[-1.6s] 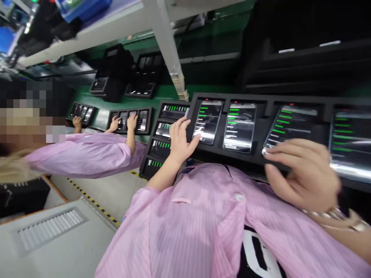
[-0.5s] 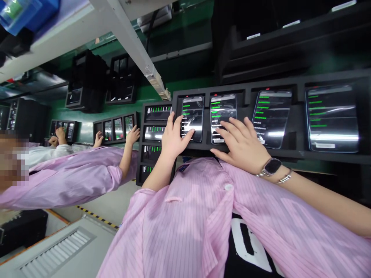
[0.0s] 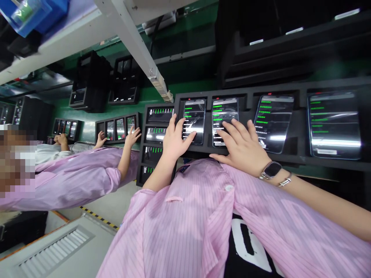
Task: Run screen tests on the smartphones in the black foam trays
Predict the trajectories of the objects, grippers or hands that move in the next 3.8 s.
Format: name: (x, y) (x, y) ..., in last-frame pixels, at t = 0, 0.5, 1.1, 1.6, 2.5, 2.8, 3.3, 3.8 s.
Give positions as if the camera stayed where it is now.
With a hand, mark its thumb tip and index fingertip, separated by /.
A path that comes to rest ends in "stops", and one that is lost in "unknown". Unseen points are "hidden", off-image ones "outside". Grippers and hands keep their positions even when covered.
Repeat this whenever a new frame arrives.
left hand: (196, 132)/(185, 119) (195, 132)/(184, 119) (195, 132)/(184, 120) (195, 133)/(184, 121) (193, 131)/(184, 119) (191, 130)/(184, 118) (189, 128)/(180, 112) (189, 127)/(179, 111)
right hand: (211, 153)/(216, 130) (210, 152)/(215, 129) (211, 153)/(215, 131) (211, 153)/(215, 132) (209, 152)/(215, 130) (208, 152)/(215, 127) (243, 154)/(261, 125) (297, 154)/(336, 129)

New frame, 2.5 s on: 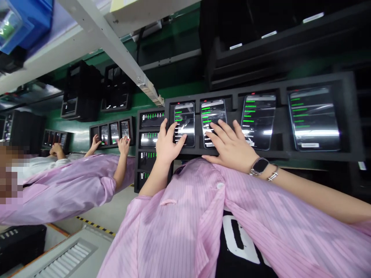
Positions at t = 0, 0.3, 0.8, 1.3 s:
left hand: (185, 135)/(176, 124) (183, 134)/(176, 123) (181, 132)/(171, 117) (181, 132)/(170, 117)
right hand: (202, 154)/(206, 132) (201, 154)/(205, 130) (234, 154)/(248, 125) (283, 150)/(314, 124)

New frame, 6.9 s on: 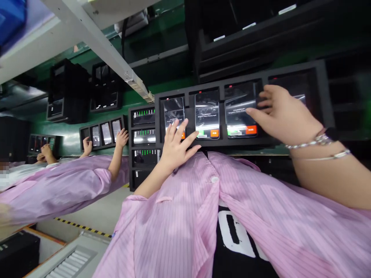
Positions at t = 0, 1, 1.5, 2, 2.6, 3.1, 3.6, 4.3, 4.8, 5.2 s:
left hand: (197, 146)/(194, 134) (199, 140)/(195, 126) (194, 140)/(190, 133) (195, 139)/(194, 130) (194, 140)/(193, 130) (194, 140)/(194, 130) (194, 140)/(193, 130) (199, 137)/(194, 125) (205, 133)/(198, 121) (203, 133)/(196, 121)
right hand: (245, 111)/(253, 96) (278, 135)/(296, 118) (272, 136)/(294, 117) (272, 136)/(295, 117) (271, 135)/(308, 114) (271, 135)/(302, 113) (274, 135)/(295, 115) (257, 140)/(269, 121) (227, 144)/(235, 124) (230, 144)/(237, 127)

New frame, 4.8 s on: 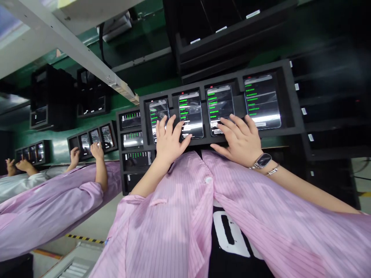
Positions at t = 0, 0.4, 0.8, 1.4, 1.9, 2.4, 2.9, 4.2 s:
left hand: (190, 135)/(183, 123) (188, 135)/(181, 123) (193, 146)/(183, 131) (193, 132)/(181, 116) (186, 130)/(175, 113) (163, 134)/(152, 121) (163, 86)/(160, 84) (155, 133)/(143, 120)
right hand: (211, 144)/(217, 125) (213, 145)/(219, 127) (222, 140)/(226, 127) (208, 139)/(211, 118) (212, 138)/(218, 116) (247, 133)/(257, 109) (248, 62)/(252, 65) (276, 119)/(271, 112)

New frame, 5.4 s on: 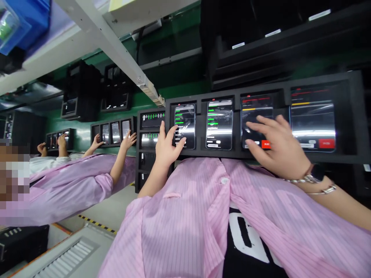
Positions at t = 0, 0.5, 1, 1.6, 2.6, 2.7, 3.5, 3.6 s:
left hand: (185, 137)/(176, 126) (175, 147)/(157, 129) (181, 158)/(169, 137) (213, 161)/(209, 142) (214, 154)/(207, 135) (216, 150)/(210, 133) (197, 144)/(190, 129) (187, 144)/(178, 130)

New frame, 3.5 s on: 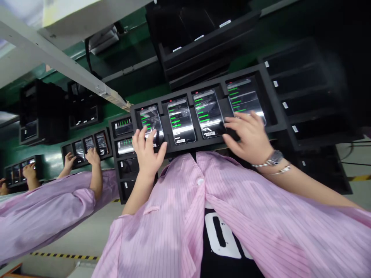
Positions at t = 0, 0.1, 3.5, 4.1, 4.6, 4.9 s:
black foam tray of phones: (195, 117) (195, 117) hidden (313, 89) stops
smartphone: (209, 114) (209, 114) hidden (307, 70) (308, 74) (308, 74)
left hand: (166, 142)/(157, 130) (158, 144)/(147, 133) (198, 102)/(177, 62) (185, 125)/(175, 102) (159, 116)/(154, 106) (158, 123)/(153, 109)
right hand: (225, 135)/(225, 127) (237, 134)/(238, 125) unknown

